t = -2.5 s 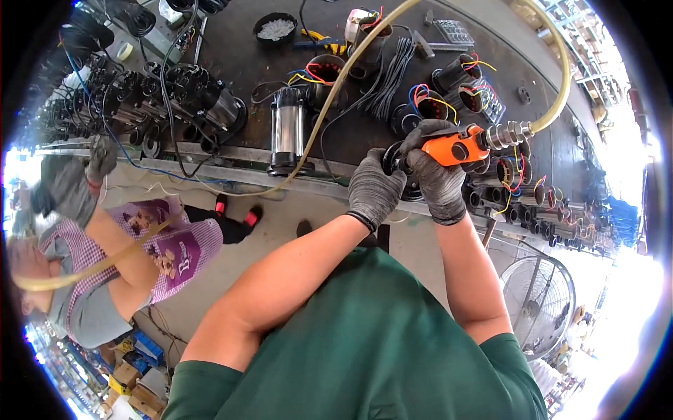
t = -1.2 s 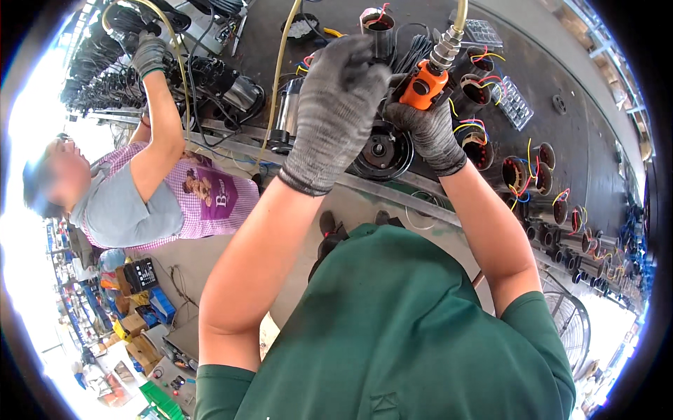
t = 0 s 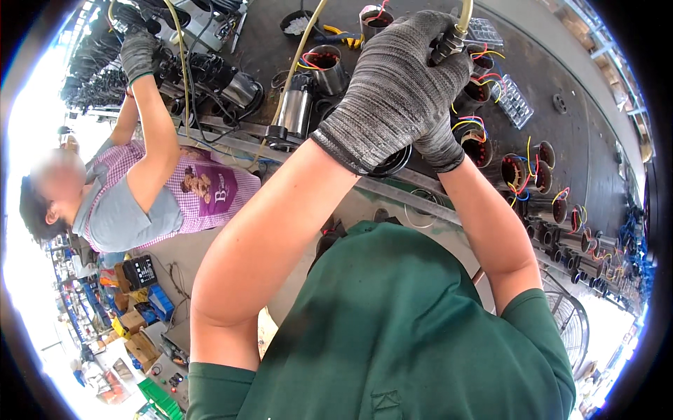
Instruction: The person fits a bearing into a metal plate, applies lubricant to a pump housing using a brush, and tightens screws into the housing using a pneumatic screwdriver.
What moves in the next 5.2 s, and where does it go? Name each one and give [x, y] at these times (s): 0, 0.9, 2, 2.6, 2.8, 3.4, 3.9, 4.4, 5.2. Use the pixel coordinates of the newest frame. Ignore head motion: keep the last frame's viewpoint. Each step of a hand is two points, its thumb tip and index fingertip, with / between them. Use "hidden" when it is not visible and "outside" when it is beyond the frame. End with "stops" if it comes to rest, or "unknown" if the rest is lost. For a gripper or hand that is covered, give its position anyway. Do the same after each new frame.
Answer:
orange pneumatic screwdriver: [440, 58] [432, 57] [430, 75] [431, 74] [432, 77] [451, 143] [450, 150] [441, 146] [427, 152]
left hand: [461, 61]/[448, 36] [449, 57]/[452, 34] [441, 89]/[428, 39] [440, 91]/[428, 41] [446, 91]/[435, 38] [376, 150]/[387, 132] [378, 149]/[387, 135] [379, 150]/[388, 134] [423, 133]/[442, 92]
right hand: [387, 98]/[398, 67] [376, 108]/[380, 67] [375, 98]/[381, 76] [381, 93]/[389, 72] [382, 96]/[392, 74] [411, 146]/[427, 111] [409, 149]/[428, 116] [396, 154]/[410, 122] [385, 141]/[415, 119]

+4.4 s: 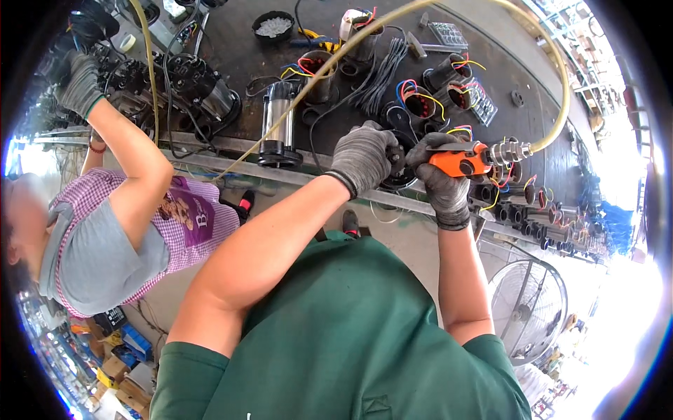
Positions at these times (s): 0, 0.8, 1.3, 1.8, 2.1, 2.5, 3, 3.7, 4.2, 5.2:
orange pneumatic screwdriver: [461, 160] [459, 168] [466, 153] [467, 163] [458, 157] [455, 161] [456, 106] [487, 117] [494, 110] [481, 110]
left hand: [385, 160]/[390, 144] [478, 159]/[484, 122] [480, 176]/[494, 148] [484, 185]/[492, 157] [466, 171]/[468, 122] [380, 161]/[370, 143] [374, 162]/[357, 148] [361, 154]/[368, 142] [406, 177]/[399, 163] [377, 165]/[358, 138]
right hand: [420, 167]/[430, 137] [406, 155]/[431, 134] [418, 150]/[435, 133] [420, 150]/[430, 133] [428, 154]/[428, 137] [420, 161]/[428, 138] [424, 126]/[418, 92] [467, 131]/[454, 102] [486, 117]/[469, 88] [466, 111]/[453, 87]

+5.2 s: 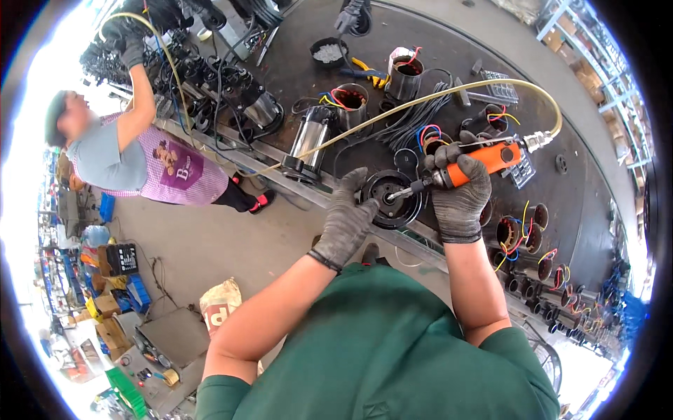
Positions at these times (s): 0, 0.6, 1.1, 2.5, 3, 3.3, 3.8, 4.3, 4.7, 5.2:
orange pneumatic screwdriver: [484, 163] [444, 162] [431, 163] [410, 155] [420, 142] [404, 158] [411, 155] [413, 151] [412, 155] [406, 158]
left hand: [378, 201]/[367, 172] [390, 204]/[378, 183] [389, 200]/[380, 184] [390, 194]/[376, 180] stops
right hand: [464, 161]/[459, 134] [411, 175]/[415, 138] [391, 179]/[397, 141] [372, 172]/[376, 146] [383, 164]/[386, 138] [367, 181]/[375, 144] [375, 171]/[379, 143] [376, 173]/[379, 147] [385, 166]/[385, 142] [370, 179]/[379, 142]

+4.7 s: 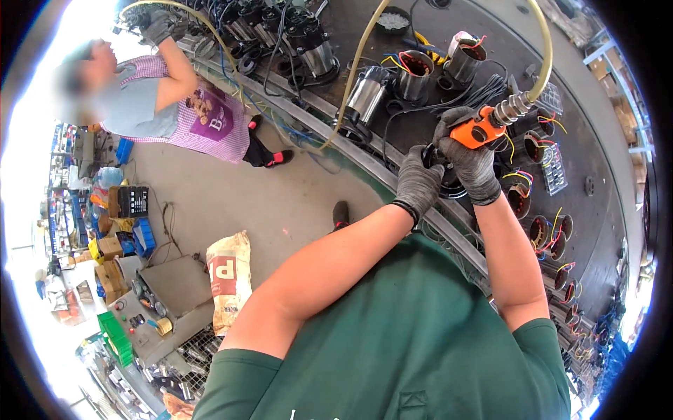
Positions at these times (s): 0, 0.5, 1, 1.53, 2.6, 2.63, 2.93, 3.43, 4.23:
orange pneumatic screwdriver: [477, 129] [477, 128] [527, 192] [513, 200] [505, 198] [504, 198] [506, 190] [522, 173] [514, 154]
left hand: [439, 167]/[430, 151] [437, 166]/[431, 146] [437, 177]/[451, 158] [442, 173]/[453, 158] [446, 174]/[454, 158] [446, 173]/[454, 158] [445, 170]/[453, 158] [450, 157]/[449, 137] [447, 156]/[448, 141]
right hand: [451, 133]/[452, 111] [440, 141]/[452, 107] [491, 181]/[508, 155] [477, 183]/[502, 162] [465, 177]/[480, 165] [464, 179]/[479, 165] [468, 176]/[488, 157] [494, 156]/[512, 142] [476, 149]/[492, 128]

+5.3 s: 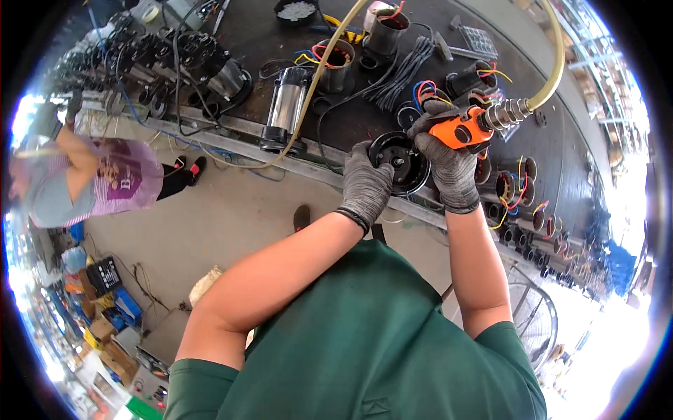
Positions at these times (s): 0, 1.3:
orange pneumatic screwdriver: [461, 129] [421, 98]
right hand: [415, 140]/[427, 107] [388, 139]/[379, 104]

